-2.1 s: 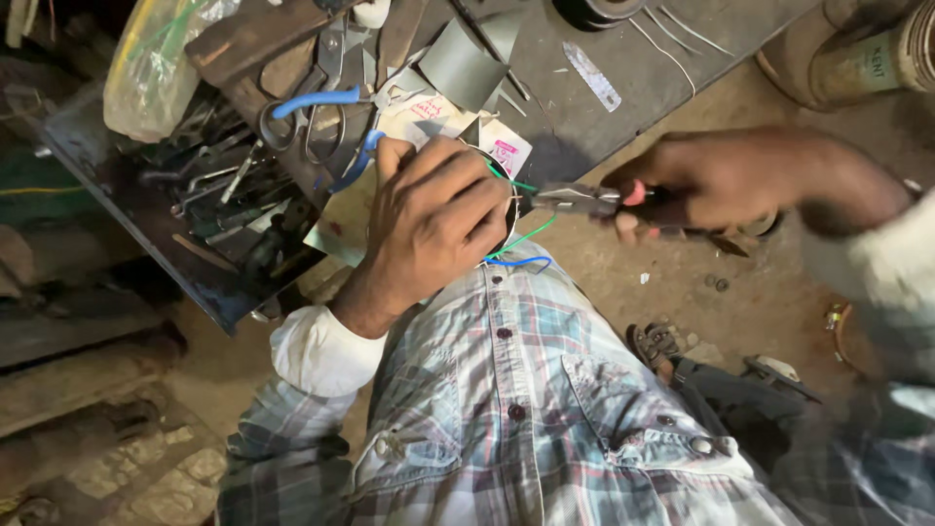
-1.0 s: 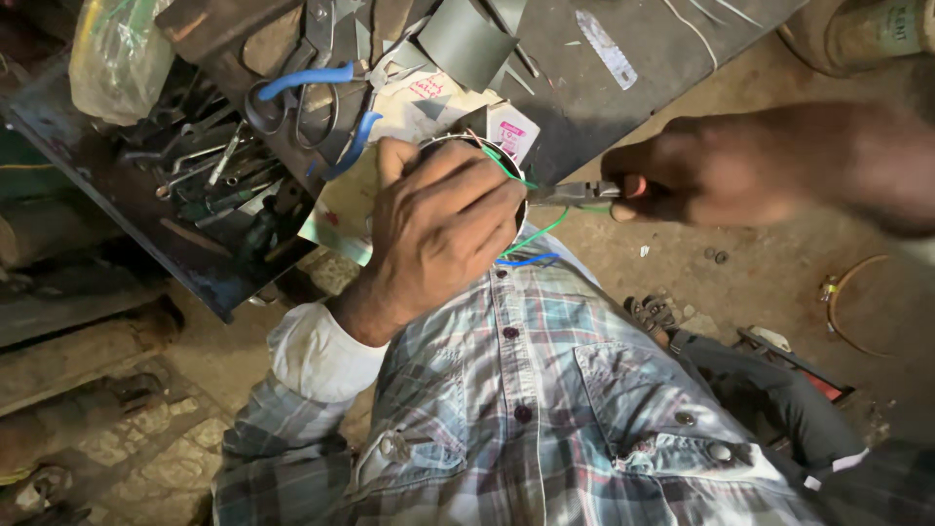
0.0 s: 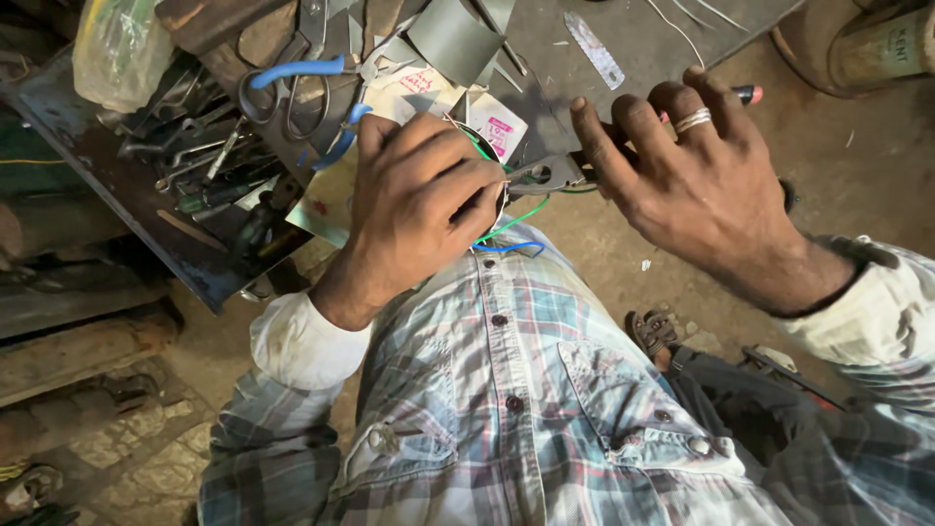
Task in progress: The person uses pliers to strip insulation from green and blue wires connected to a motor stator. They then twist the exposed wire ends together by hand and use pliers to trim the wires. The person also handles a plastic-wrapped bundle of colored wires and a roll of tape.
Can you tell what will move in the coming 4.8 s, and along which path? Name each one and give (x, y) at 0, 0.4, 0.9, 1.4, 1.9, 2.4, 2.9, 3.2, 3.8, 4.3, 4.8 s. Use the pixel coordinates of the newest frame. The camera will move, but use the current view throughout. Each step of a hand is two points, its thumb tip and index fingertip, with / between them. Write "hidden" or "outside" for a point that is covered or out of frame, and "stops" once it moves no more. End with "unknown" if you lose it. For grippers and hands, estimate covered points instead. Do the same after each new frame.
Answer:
red and black handled pliers: (592, 165) (586, 181) (613, 171) (583, 169) (586, 208) (590, 167) (582, 168) (579, 176) (631, 177) (579, 176) (581, 205)
left hand: (501, 188)/(497, 179) (496, 193)/(489, 191) (495, 193)/(489, 188) (498, 191)/(488, 186) (491, 206)/(489, 197) (492, 193)/(489, 187) (491, 195)/(488, 182) (493, 197)/(491, 187) (494, 204)/(496, 181) (494, 196)/(490, 183) (497, 203)/(498, 186)
right hand: (606, 161)/(579, 98) (610, 192)/(600, 150) (612, 209)/(594, 190) (598, 151)/(577, 94) (582, 223)/(620, 233) (631, 172)/(598, 116) (605, 153)/(575, 100) (612, 177)/(591, 116) (630, 215)/(601, 194) (601, 168)/(579, 109) (584, 225)/(605, 217)

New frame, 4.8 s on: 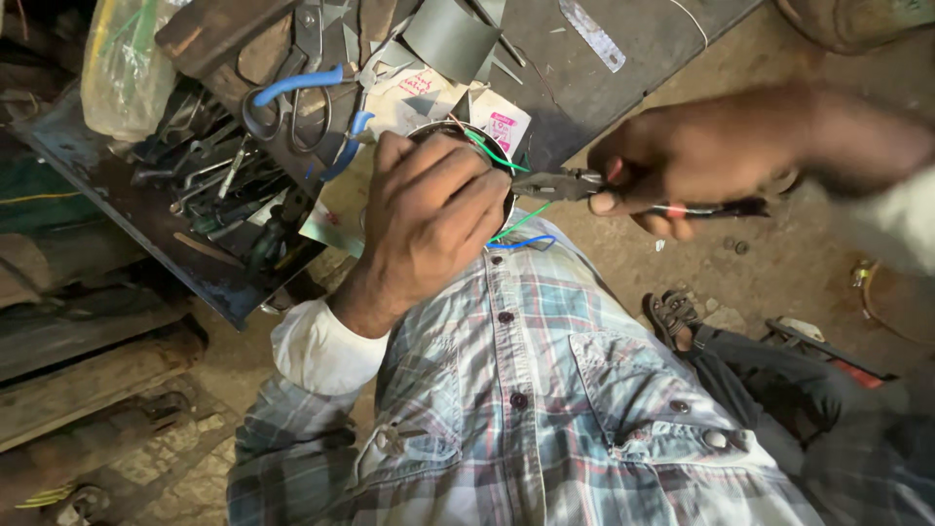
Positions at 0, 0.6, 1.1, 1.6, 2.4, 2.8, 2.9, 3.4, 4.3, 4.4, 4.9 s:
red and black handled pliers: (596, 186) (594, 162) (580, 171) (608, 152) (580, 170) (592, 189) (627, 159) outside (564, 44) stops
green and blue lead wires: (529, 215) (529, 215) (529, 215) (529, 215) (529, 215) (529, 215) (529, 215) (529, 215) (425, 230) (430, 257) (510, 238)
left hand: (508, 193)/(508, 176) (495, 201)/(492, 181) (499, 191)/(489, 182) (489, 196)/(489, 175) (495, 187)/(489, 172) (490, 198)/(491, 178) (486, 196)/(488, 171) (394, 177)/(385, 145) (394, 280)/(391, 265) (409, 295)/(407, 280) (414, 248)/(423, 225)
right hand: (601, 207)/(623, 196) (634, 160)/(596, 104) (602, 181)/(591, 128) (609, 182)/(598, 162) (606, 189)/(605, 136) (588, 197)/(617, 218) (650, 196)/(627, 211) (602, 38)/outside (514, 309)/(490, 286) (458, 302)/(439, 256) (512, 263)/(514, 243)

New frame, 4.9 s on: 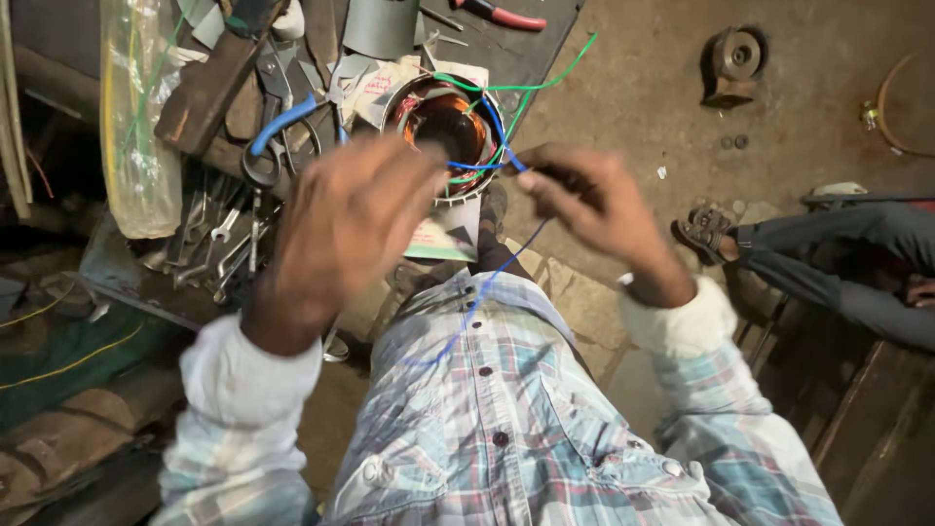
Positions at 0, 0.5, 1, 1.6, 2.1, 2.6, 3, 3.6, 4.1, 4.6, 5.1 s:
motor stator with copper windings: (444, 137) (446, 147) (453, 135) (452, 133) (457, 138) (465, 134) (440, 153) (446, 150) (447, 151) (447, 146) (450, 153)
green and blue lead wires: (511, 153) (518, 137) (524, 111) (511, 148) (502, 123) (512, 118) (491, 127) (500, 107) (489, 102) (485, 116) (488, 116)
left hand: (433, 184)/(431, 160) (450, 110)/(449, 102) (467, 105)/(458, 86) (457, 129)/(455, 106) (453, 123)/(468, 103) (469, 115)/(462, 94) (452, 130)/(449, 125) (447, 119)/(452, 100) (439, 127)/(459, 99) (425, 118)/(451, 76) (438, 127)/(454, 105)
right hand: (524, 184)/(518, 168) (548, 162)/(532, 134) (548, 129)/(542, 106) (534, 200)/(519, 165) (520, 166)/(521, 133) (521, 148)/(525, 130) (506, 158)/(508, 135) (493, 152)/(493, 122) (496, 153)/(494, 127) (502, 162)/(498, 130) (500, 141)/(506, 99)

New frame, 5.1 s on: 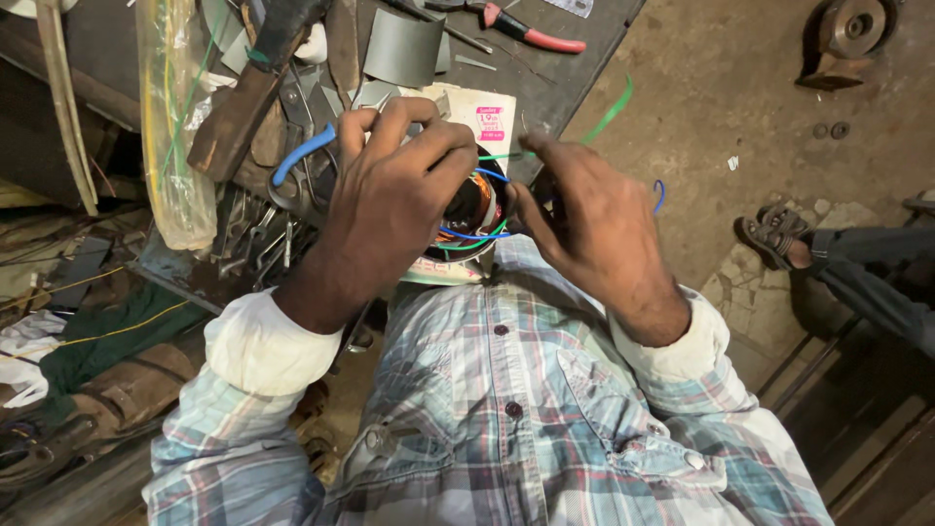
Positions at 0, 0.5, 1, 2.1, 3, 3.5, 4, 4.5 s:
left hand: (452, 179)/(470, 158) (449, 176)/(476, 141) (435, 167)/(457, 144) (448, 197)/(467, 159) (468, 182)/(470, 170) (471, 180)/(476, 161) (459, 188)/(479, 168) (459, 190)/(478, 177)
right hand: (515, 193)/(524, 150) (511, 194)/(518, 169) (511, 192)/(516, 165) (511, 182)/(517, 151) (508, 182)/(517, 170) (502, 190)/(508, 173) (526, 192)/(531, 167) (528, 174)/(528, 159)

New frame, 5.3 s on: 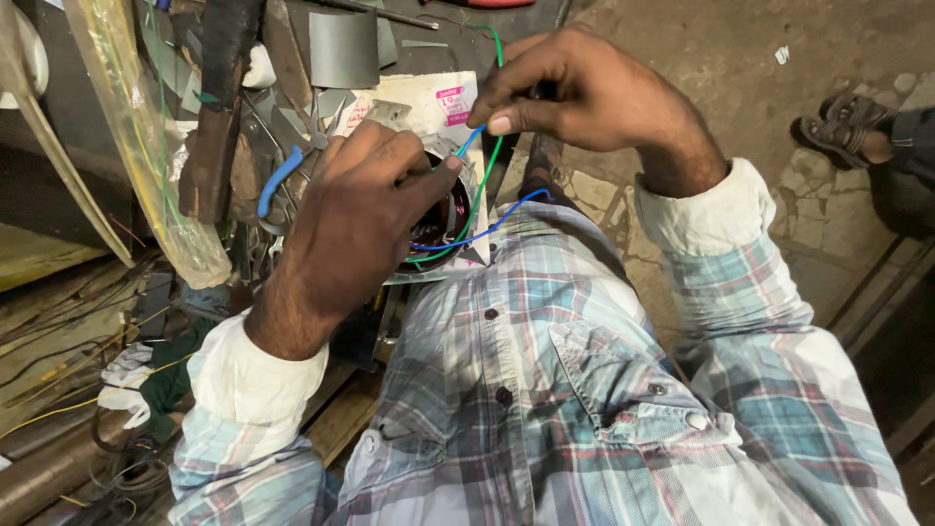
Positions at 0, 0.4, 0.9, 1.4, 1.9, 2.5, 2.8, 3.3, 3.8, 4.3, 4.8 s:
motor stator with copper windings: (427, 205) (426, 210) (422, 215) (420, 214) (421, 211) (413, 210) (419, 208) (414, 214) (419, 215) (416, 217) (415, 224)
green and blue lead wires: (475, 139) (481, 131) (485, 120) (484, 107) (490, 110) (460, 140) (463, 137) (459, 159) (477, 181) (447, 199) (449, 177)
left hand: (405, 206)/(458, 160) (412, 203)/(455, 168) (409, 211)/(452, 173) (410, 233)/(449, 171) (413, 204)/(445, 164) (405, 217)/(450, 163) (413, 218)/(453, 162) (391, 232)/(440, 185) (385, 232)/(448, 173) (381, 223)/(447, 167) (446, 237)/(448, 178)
right hand: (493, 134)/(479, 116) (506, 132)/(488, 104) (506, 112)/(528, 32) (503, 96)/(523, 16) (520, 88)/(574, 25) (488, 215)/(497, 164) (500, 228)/(480, 210) (508, 220)/(461, 215) (498, 211)/(482, 183) (466, 206)/(466, 188) (472, 209)/(475, 186)

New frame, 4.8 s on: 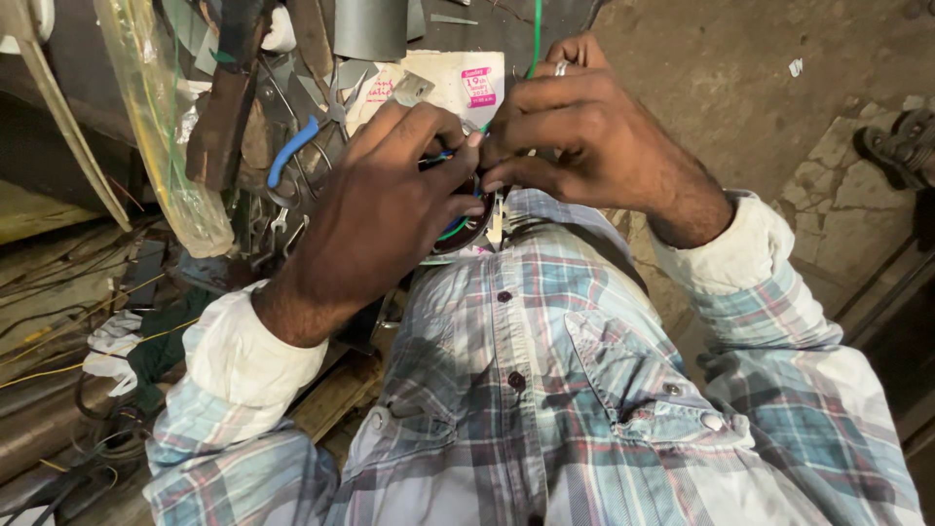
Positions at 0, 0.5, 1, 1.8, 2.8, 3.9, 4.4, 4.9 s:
green and blue lead wires: (479, 153) (487, 138) (477, 130) (507, 110) (533, 104) (532, 82) (521, 91) (509, 108)
left hand: (471, 215)/(479, 153) (468, 213)/(478, 153) (468, 192)/(487, 137) (457, 208)/(478, 149) (462, 214)/(481, 143) (457, 217)/(479, 148) (456, 215)/(478, 150) (464, 214)/(480, 143)
right hand: (499, 188)/(504, 165) (502, 144)/(495, 107) (491, 133)/(491, 105) (533, 107)/(511, 65) outside/(573, 20) (577, 45)/(590, 13) (579, 60)/(589, 29) (542, 113)/(549, 73)

